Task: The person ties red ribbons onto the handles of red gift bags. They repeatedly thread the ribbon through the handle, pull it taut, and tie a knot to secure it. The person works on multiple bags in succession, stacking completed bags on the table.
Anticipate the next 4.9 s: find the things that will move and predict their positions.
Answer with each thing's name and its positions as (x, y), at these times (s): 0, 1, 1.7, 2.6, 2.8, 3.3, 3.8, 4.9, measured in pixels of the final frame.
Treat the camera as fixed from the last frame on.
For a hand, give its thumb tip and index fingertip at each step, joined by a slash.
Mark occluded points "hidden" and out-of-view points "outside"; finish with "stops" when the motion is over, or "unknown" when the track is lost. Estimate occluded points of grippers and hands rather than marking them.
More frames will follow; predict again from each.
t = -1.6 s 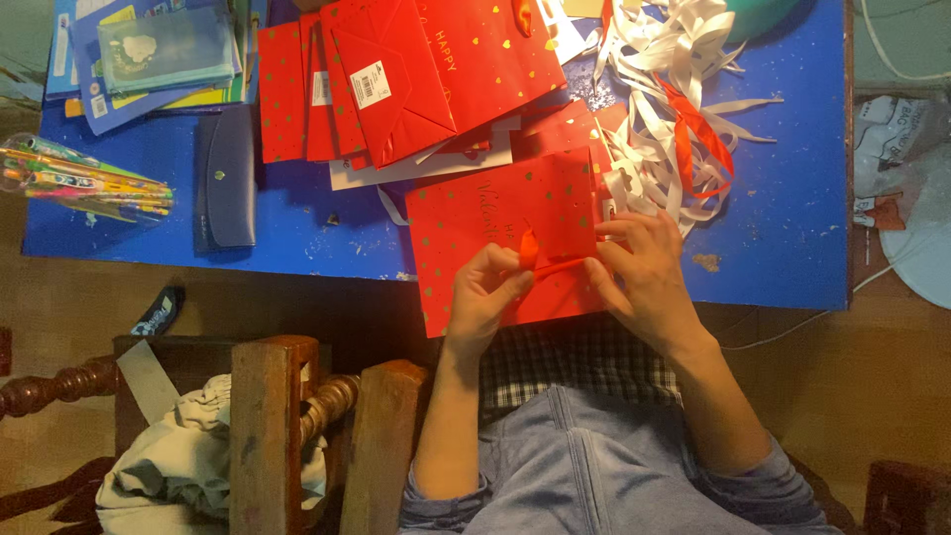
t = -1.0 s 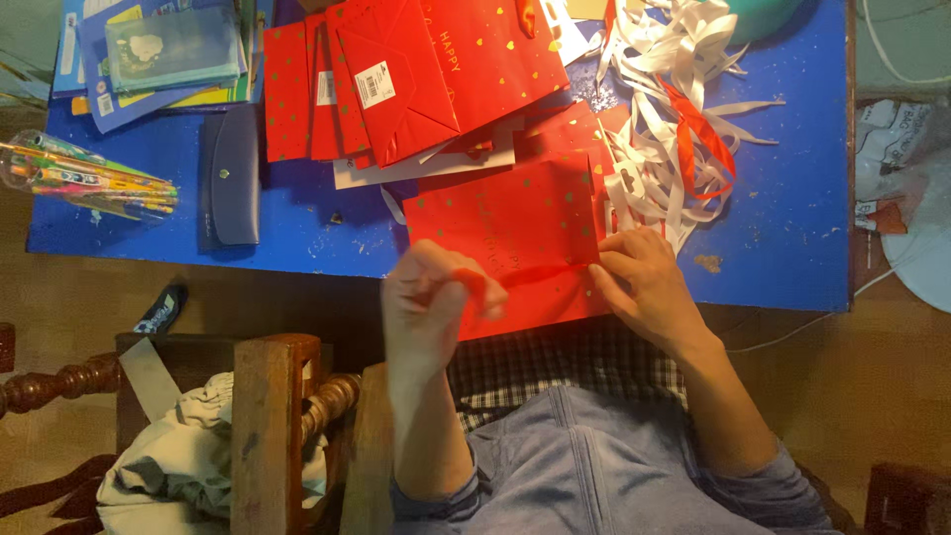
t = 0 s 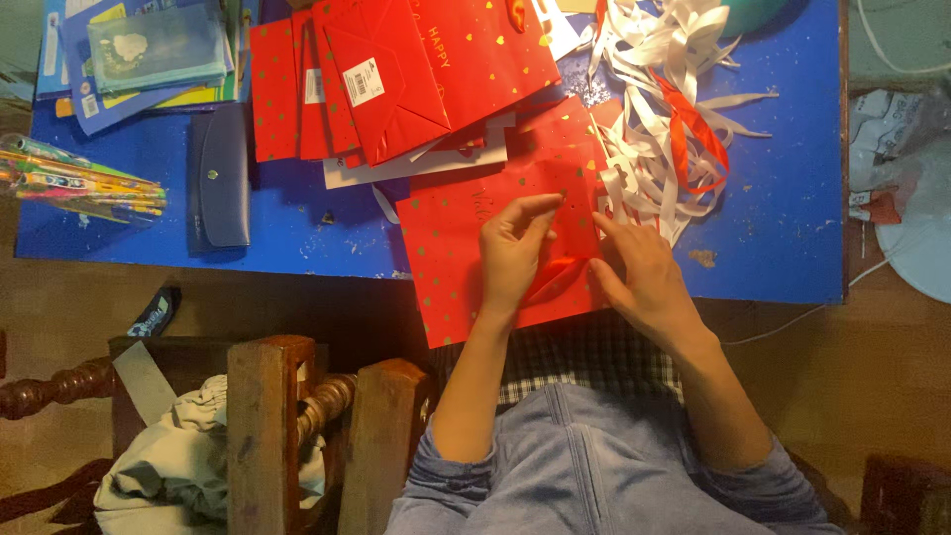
red satin ribbon: (547, 278) (541, 276) (552, 261) (551, 240) (545, 236) (543, 256) (530, 217) (542, 233)
left hand: (551, 207)/(557, 195) (554, 205)/(560, 198) (558, 198)/(555, 198) (567, 225)/(561, 195) (553, 234)/(548, 203) (542, 215)/(559, 212) (476, 192)/(492, 169) (513, 206)/(536, 206)
right hand: (594, 265)/(598, 214) (594, 265)/(586, 217) (584, 211)/(584, 198) (592, 210)/(590, 190) (585, 211)/(585, 201) (589, 220)/(590, 196) (588, 219)/(591, 204) (600, 221)/(600, 202)

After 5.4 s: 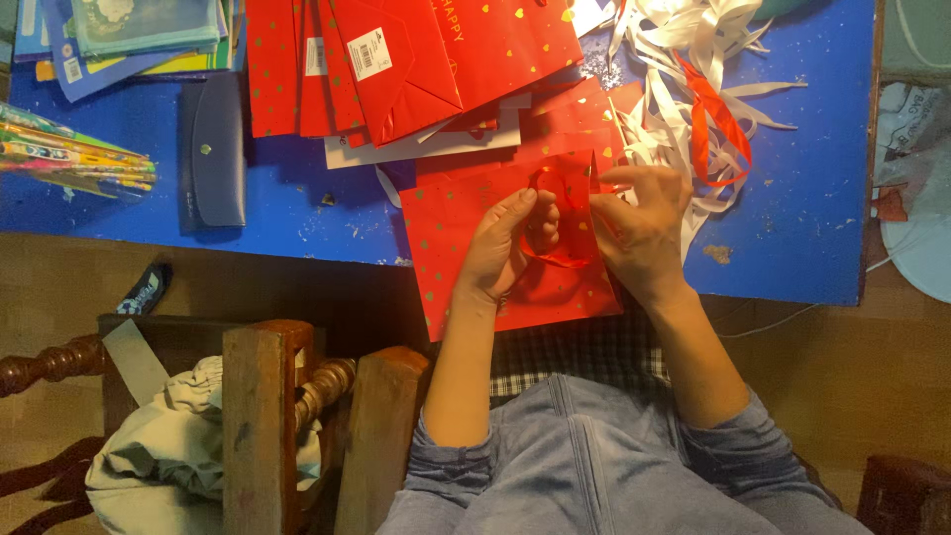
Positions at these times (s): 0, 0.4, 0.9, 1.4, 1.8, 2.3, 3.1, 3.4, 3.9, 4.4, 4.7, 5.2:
red Valentine's gift bag: (508, 245) (509, 244) (509, 243) (509, 244) (509, 245) (509, 243) (496, 235) (494, 229) (482, 235) (462, 115) (455, 67) (455, 67)
red satin ribbon: (538, 238) (545, 235) (560, 235) (567, 227) (572, 235) (630, 182) (561, 188) (522, 186) (523, 178) (571, 58) (539, 45) (539, 45)
red gift bag with barcode and white hang tag: hidden hidden hidden hidden hidden hidden (621, 235) (621, 235) (621, 235) (621, 235) (621, 235) (515, 225)
red satin ribbon: (712, 111) (712, 111) (712, 111) (712, 111) (712, 111) (712, 111) (712, 111) (712, 111) (712, 111) (712, 111) (712, 111) (692, 101)
left hand: (525, 193)/(547, 201) (521, 189)/(541, 207) (529, 193)/(561, 197) (550, 199)/(581, 200) (564, 205)/(585, 217) (576, 211)/(571, 211) (566, 244)/(542, 211) (529, 239)/(503, 194) (547, 229)/(504, 173) (556, 252)/(545, 226) (587, 237)/(586, 217) (625, 257)/(599, 188)
right hand: (591, 216)/(591, 202) (613, 201)/(614, 183) (626, 191)/(630, 192) (616, 204)/(614, 183) (603, 208)/(606, 198) (659, 174)/(659, 177) (591, 244)/(561, 220) (591, 276)/(571, 226) (571, 305)/(570, 237) (594, 140)/(594, 90) (601, 150)/(601, 114) (696, 117)/(705, 118)

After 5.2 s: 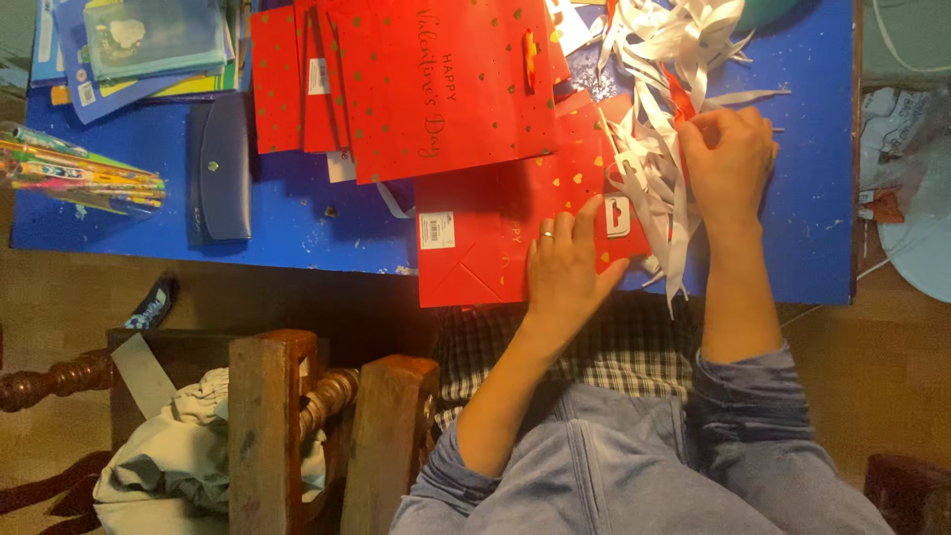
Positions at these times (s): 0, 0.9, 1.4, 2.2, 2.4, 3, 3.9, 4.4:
red satin ribbon: (684, 110) (665, 125) (664, 147) (664, 155) (678, 184) (681, 213) (568, 239) (538, 253)
left hand: (623, 263)/(595, 196) (575, 237)/(571, 215) (566, 245)/(568, 217) (573, 243)/(576, 235) (550, 228)/(552, 224) (543, 219)/(543, 215) (563, 231)/(565, 222) (516, 221)/(524, 213)
right hand: (688, 125)/(698, 125) (636, 202)/(628, 187) (593, 248)/(597, 240) (594, 248)/(591, 234) (597, 246)/(592, 234) (597, 247)/(594, 235) (601, 244)/(596, 226) (599, 242)/(613, 235)

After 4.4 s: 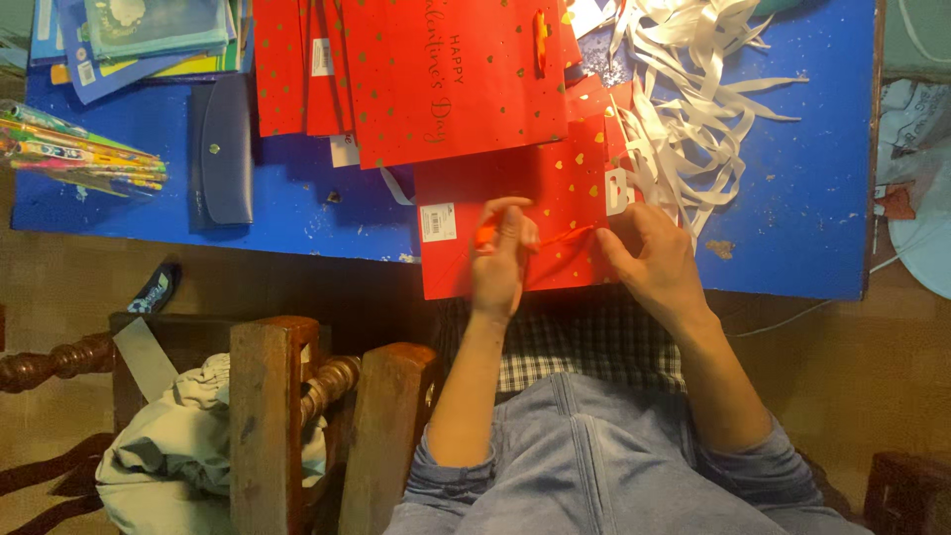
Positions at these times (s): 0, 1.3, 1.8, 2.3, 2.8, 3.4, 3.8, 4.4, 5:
red gift bag with barcode and white hang tag: (513, 221) (518, 222) (537, 227) (532, 226) (527, 226) (522, 226) (520, 226) (523, 235) (518, 247)
red satin ribbon: (542, 244) (521, 225) (568, 219) (543, 232) (496, 250) (525, 132) (541, 143) (538, 187) (536, 278)
left hand: (520, 210)/(529, 202) (499, 206)/(506, 199) (519, 203)/(527, 186) (473, 236)/(487, 212) (422, 256)/(449, 220) (568, 230)/(565, 223) (576, 223)/(580, 218) (536, 161)/(547, 144) (549, 185)/(570, 184)
right hand: (604, 233)/(618, 227) (618, 246)/(627, 243) (646, 246)/(652, 245) (623, 240)/(626, 225) (579, 243)/(583, 219) (590, 232)/(594, 223) (598, 237)/(599, 235) (591, 276)/(597, 273) (599, 255)/(596, 248)

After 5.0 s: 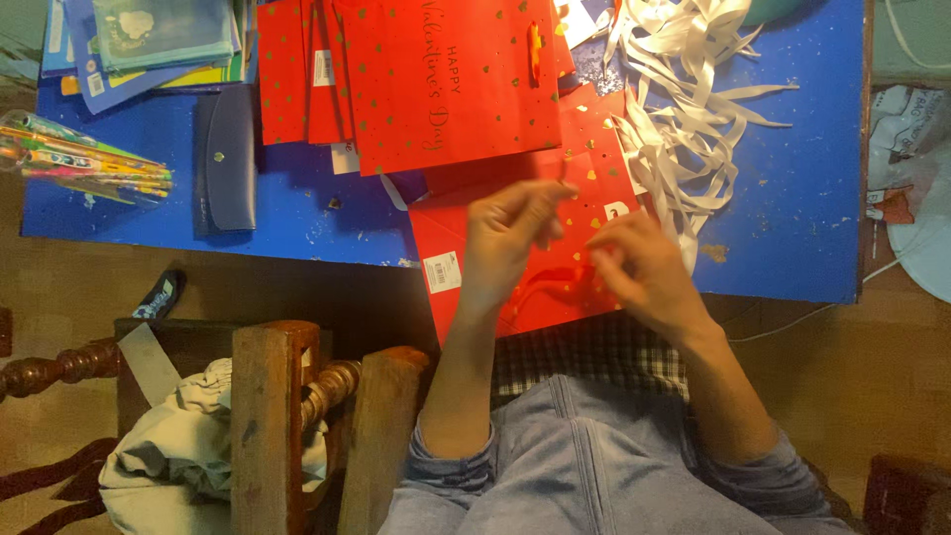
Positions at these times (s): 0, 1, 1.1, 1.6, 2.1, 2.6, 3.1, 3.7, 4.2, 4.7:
red satin ribbon: (535, 282) (535, 323) (537, 323) (540, 320) (545, 316) (553, 313) (557, 294) (563, 277) (576, 264) (581, 242)
left hand: (547, 191)/(568, 190) (570, 213)/(567, 234) (570, 211)/(567, 232) (572, 205)/(573, 230) (583, 196)/(565, 225) (580, 196)/(565, 219) (580, 197)/(563, 218) (579, 195)/(566, 216) (576, 196)/(577, 206) (568, 195)/(575, 198)
right hand: (597, 260)/(595, 253) (613, 206)/(593, 198) (611, 212)/(591, 198) (588, 213)/(582, 197) (591, 212)/(592, 203) (589, 210)/(590, 204) (590, 216)/(588, 205) (591, 218)/(585, 185) (605, 204)/(601, 188) (617, 202)/(604, 183)

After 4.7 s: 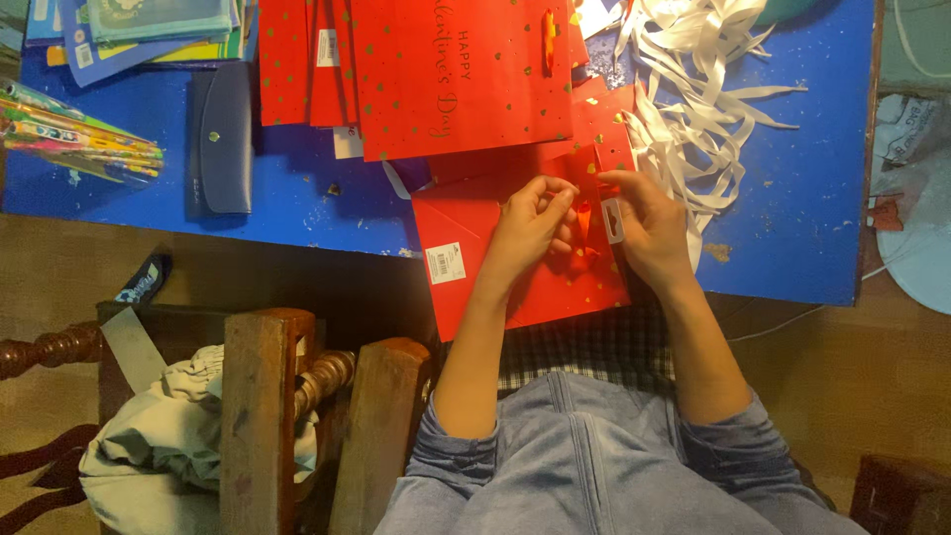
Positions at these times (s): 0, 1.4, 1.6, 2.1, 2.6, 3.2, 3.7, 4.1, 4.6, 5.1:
red gift bag with barcode and white hang tag: (517, 247) (522, 236) (539, 245) (532, 244) (542, 237) (541, 238) (569, 273) (563, 264) (514, 298) (515, 261)
red satin ribbon: (580, 238) hidden (571, 346) (660, 284) (598, 198) (591, 199) (589, 217) (588, 230) hidden hidden
left hand: (569, 191)/(575, 194) (580, 243)/(573, 202) (558, 274)/(548, 224) (571, 243)/(565, 200) (552, 258)/(541, 213) (535, 264)/(525, 216) (584, 311)/(600, 258) (545, 265)/(544, 217) (598, 348)/(611, 297) (566, 315)/(566, 300)
right hand: (617, 199)/(605, 179) (628, 249)/(576, 211) (569, 318)/(560, 340) (728, 299)/(665, 204) (594, 285)/(597, 249) (595, 326)/(590, 237) (594, 297)/(589, 275) (596, 326)/(605, 319) (601, 289)/(599, 245) (615, 262)/(607, 261)

